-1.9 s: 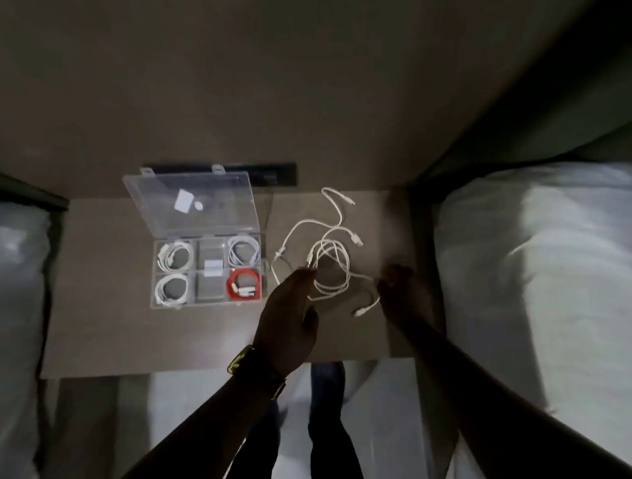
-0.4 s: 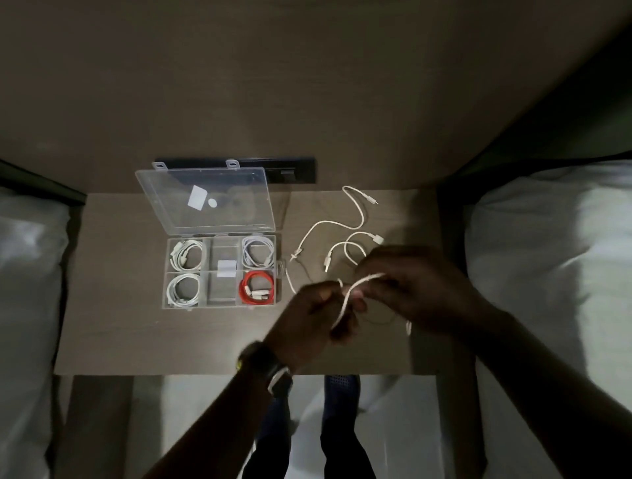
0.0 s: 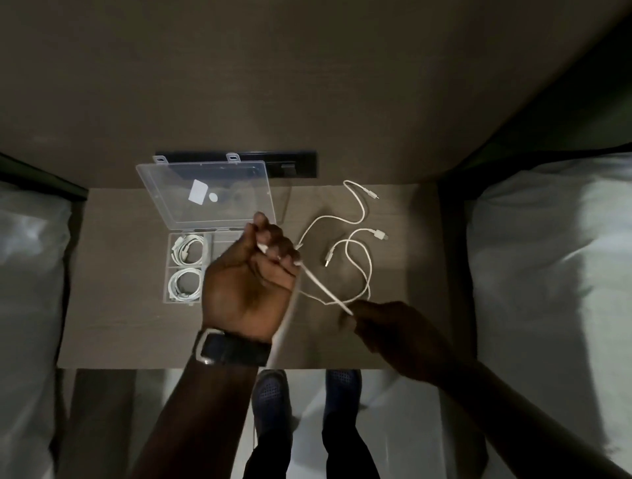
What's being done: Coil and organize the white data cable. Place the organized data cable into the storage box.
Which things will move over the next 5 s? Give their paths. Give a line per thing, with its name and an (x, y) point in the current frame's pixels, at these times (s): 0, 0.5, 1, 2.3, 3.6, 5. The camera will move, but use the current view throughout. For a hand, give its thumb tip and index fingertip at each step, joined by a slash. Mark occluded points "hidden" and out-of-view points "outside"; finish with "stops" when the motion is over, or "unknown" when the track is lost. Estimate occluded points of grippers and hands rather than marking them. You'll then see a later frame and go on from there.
white data cable: (321, 285) (331, 277) (356, 259) (287, 324) (209, 284) (220, 284)
left hand: (258, 225)/(268, 220) (287, 251)/(305, 263) (344, 281)/(359, 309) (278, 298)/(300, 312) (180, 305)/(184, 288) (202, 306)/(213, 286)
right hand: (348, 318)/(338, 321) (341, 295)/(343, 308) (358, 245)/(367, 248) (296, 344)/(270, 328) (213, 285)/(220, 278) (228, 277)/(235, 275)

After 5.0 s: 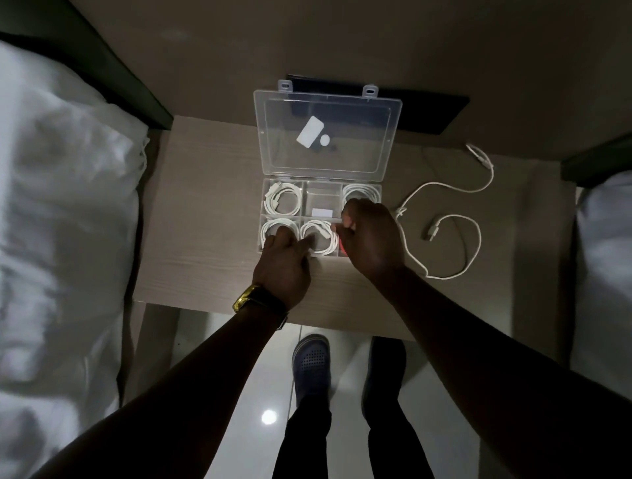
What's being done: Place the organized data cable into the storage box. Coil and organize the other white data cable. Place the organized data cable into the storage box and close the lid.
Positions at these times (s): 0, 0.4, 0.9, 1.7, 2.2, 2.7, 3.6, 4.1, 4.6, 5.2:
white knotted data cable: (401, 211) (401, 211) (503, 210) (513, 248) (536, 244) (451, 244) (512, 289) (464, 289) (443, 270) (324, 196)
left hand: (301, 256)/(310, 237) (337, 250)/(348, 232) (510, 203)/(531, 234) (535, 207)/(584, 230) (521, 240)/(539, 286) (465, 192)/(489, 205) (552, 254)/(545, 304) (477, 235)/(489, 279) (462, 224)/(459, 271) (306, 191)/(311, 204)
right hand: (338, 228)/(349, 227) (470, 239)/(477, 231) (545, 210)/(528, 221) (528, 236)/(520, 233) (547, 243)/(552, 227) (513, 308)/(497, 310) (527, 256)/(530, 248) (497, 295)/(462, 277) (452, 262)/(457, 249) (332, 192)/(339, 184)

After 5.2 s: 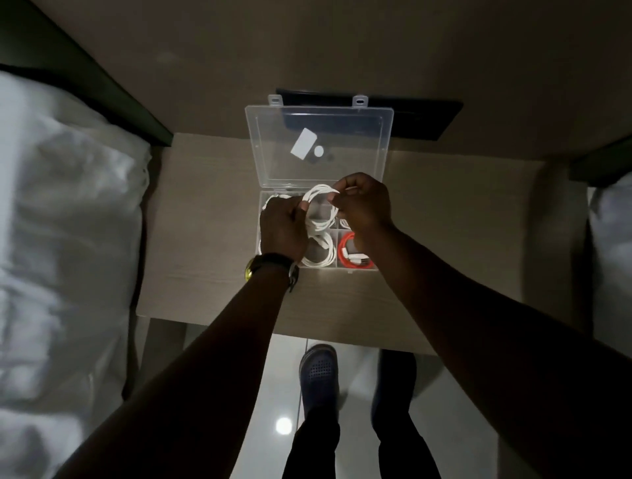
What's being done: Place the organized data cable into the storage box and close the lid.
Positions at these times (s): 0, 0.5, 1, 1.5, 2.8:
clear plastic storage box with hinged lid: (319, 203) (319, 203) (319, 203) (318, 209) (320, 233)
left hand: (301, 202)/(308, 214) (300, 203)/(305, 201) (304, 216)/(312, 201) (250, 166)/(254, 144) (282, 268)/(272, 225)
right hand: (328, 202)/(334, 194) (324, 201)/(329, 199) (324, 223)/(332, 200) (400, 130)/(392, 136) (350, 270)/(360, 243)

